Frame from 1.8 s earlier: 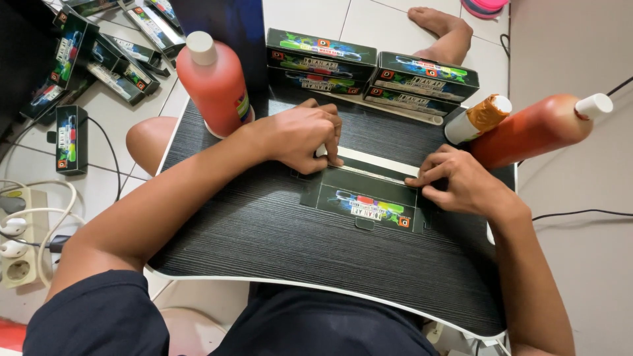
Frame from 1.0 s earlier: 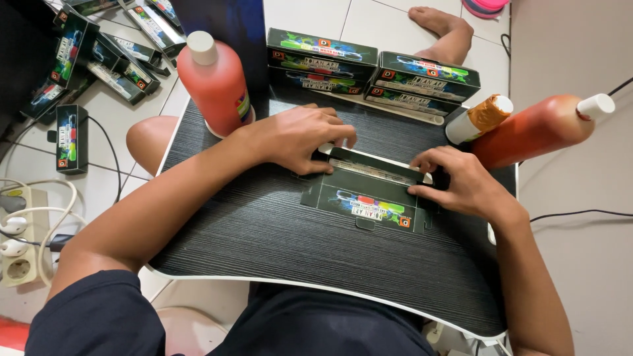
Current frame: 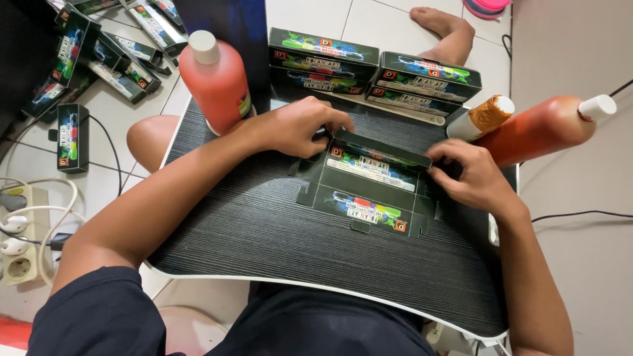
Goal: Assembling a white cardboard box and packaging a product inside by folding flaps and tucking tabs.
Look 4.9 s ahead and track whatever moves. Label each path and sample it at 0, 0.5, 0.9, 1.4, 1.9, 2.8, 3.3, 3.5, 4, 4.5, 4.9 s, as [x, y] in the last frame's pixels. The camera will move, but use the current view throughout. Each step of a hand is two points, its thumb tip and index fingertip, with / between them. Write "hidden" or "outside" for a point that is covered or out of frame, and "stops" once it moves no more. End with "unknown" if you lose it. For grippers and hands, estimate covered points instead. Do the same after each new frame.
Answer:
left hand: [323, 144]/[347, 134] [325, 146]/[337, 131] [323, 150]/[338, 140] [331, 143]/[339, 122] [334, 161]/[356, 138] [343, 147]/[344, 134] [343, 142]/[349, 127] [341, 139]/[350, 123] [343, 139]/[356, 137] [346, 142]/[369, 145] [346, 144]/[357, 145]
right hand: [433, 172]/[427, 161] [434, 173]/[430, 164] [428, 185]/[426, 164] [426, 172]/[426, 160] [426, 167]/[428, 160] [424, 167]/[427, 162] [423, 165]/[429, 155] [423, 165]/[429, 150] [421, 161]/[408, 151] [392, 165]/[385, 152] [402, 161]/[399, 159]

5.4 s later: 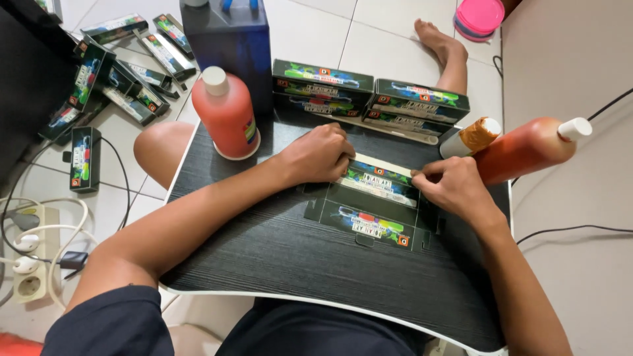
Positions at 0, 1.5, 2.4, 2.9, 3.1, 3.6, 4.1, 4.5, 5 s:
left hand: [343, 158]/[348, 160] [346, 167]/[358, 149] [341, 164]/[345, 155] [348, 158]/[352, 147] [354, 168]/[353, 157] [353, 174]/[347, 171] [354, 171]/[358, 174] [340, 172]/[335, 174] [343, 166]/[358, 147]
right hand: [420, 178]/[421, 186] [412, 183]/[416, 166] [421, 185]/[428, 180] [417, 175]/[421, 171] [420, 180]/[422, 181] [405, 187]/[409, 184] [389, 183]/[387, 181] [410, 188]/[412, 192] [406, 191]/[411, 167]

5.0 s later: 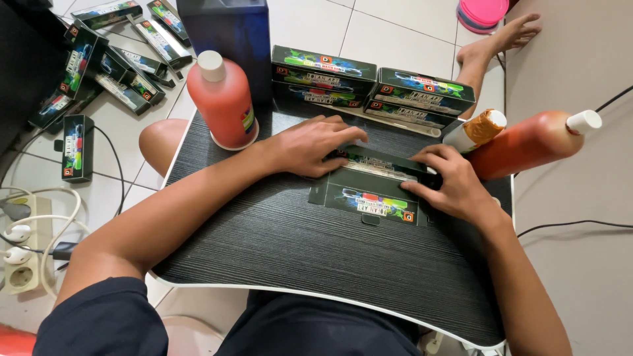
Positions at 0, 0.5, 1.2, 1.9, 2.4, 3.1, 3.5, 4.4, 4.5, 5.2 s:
left hand: [342, 160]/[358, 141] [349, 153]/[356, 142] [347, 155]/[366, 139] [343, 188]/[353, 171] [352, 168]/[363, 155] [350, 176]/[356, 184] [333, 171]/[331, 177] [359, 151]/[364, 145] [358, 151]/[366, 146] [353, 152]/[355, 158]
right hand: [407, 186]/[412, 162] [420, 176]/[422, 169] [422, 177]/[421, 168] [408, 212]/[409, 190] [405, 190]/[405, 173] [396, 198]/[392, 196] [412, 204]/[412, 202] [413, 177]/[413, 163] [410, 175]/[411, 159] [407, 178]/[404, 176]

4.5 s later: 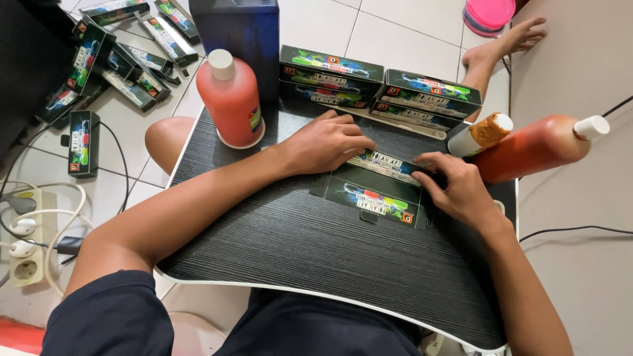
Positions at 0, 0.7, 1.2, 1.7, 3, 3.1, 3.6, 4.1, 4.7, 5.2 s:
dark printed cardboard box blank: [376, 186] [376, 184] [376, 181] [376, 182] [381, 173] stops
left hand: [363, 150]/[371, 146] [358, 152]/[360, 157] [344, 219]/[347, 168] [349, 207]/[350, 168] [351, 174]/[341, 162] [350, 177]/[332, 162] [350, 172]/[325, 166] [320, 160]/[328, 165] [341, 161]/[335, 159] [339, 164]/[338, 163]
right hand: [414, 176]/[416, 160] [411, 179]/[408, 177] [389, 217]/[396, 183] [395, 214]/[398, 187] [410, 188]/[419, 181] [409, 187]/[421, 183] [408, 183]/[429, 167] [409, 182]/[428, 166] [430, 181]/[419, 173] [428, 186]/[423, 172]

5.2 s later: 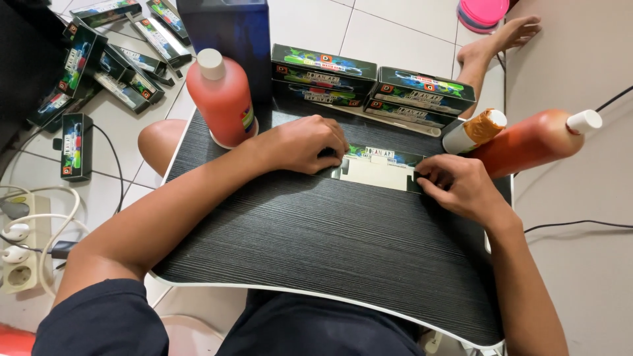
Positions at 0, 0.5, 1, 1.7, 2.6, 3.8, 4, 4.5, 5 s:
dark printed cardboard box blank: [377, 168] [379, 170] [377, 170] [379, 171] [373, 179] [378, 181] [378, 181] [379, 181] [380, 169]
left hand: [335, 164]/[334, 162] [333, 172]/[331, 164] [327, 184]/[343, 163] [326, 184]/[338, 162] [304, 184]/[329, 178] [327, 180]/[328, 178] [326, 186]/[333, 176] [316, 211]/[328, 182] [331, 172]/[323, 169]
right hand: [424, 184]/[419, 170] [424, 186]/[418, 172] [418, 196]/[408, 180] [423, 200]/[424, 189] [427, 205]/[416, 193] [425, 204]/[421, 196] [424, 214]/[421, 196] [419, 234]/[421, 207] [428, 212]/[427, 201]

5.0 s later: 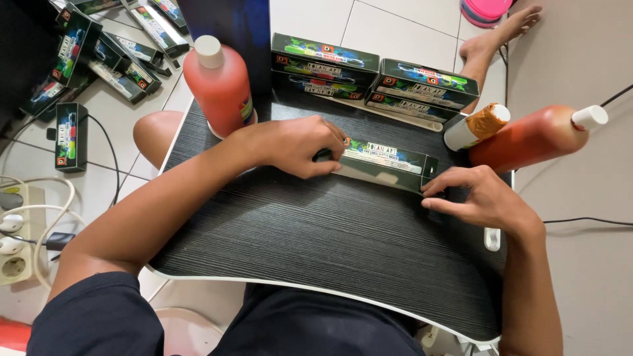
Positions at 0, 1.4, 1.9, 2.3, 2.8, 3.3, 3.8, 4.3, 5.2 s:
dark printed cardboard box blank: [381, 165] [381, 164] [381, 164] [384, 168] [390, 163] [385, 171] [378, 173] [372, 195] [371, 196]
left hand: [331, 168]/[324, 165] [341, 173]/[349, 180] [329, 179]/[324, 172] [343, 175]/[359, 151] [349, 160]/[367, 141] [345, 170]/[352, 162] [363, 173]/[375, 168] [361, 209]/[369, 181] [359, 201]/[378, 171]
right hand: [428, 209]/[428, 198] [408, 195]/[403, 192] [408, 196]/[414, 186] [410, 195]/[420, 172] [424, 183]/[436, 172] [413, 188]/[412, 175] [386, 179]/[385, 174] [388, 174]/[392, 173] [353, 219]/[370, 227]

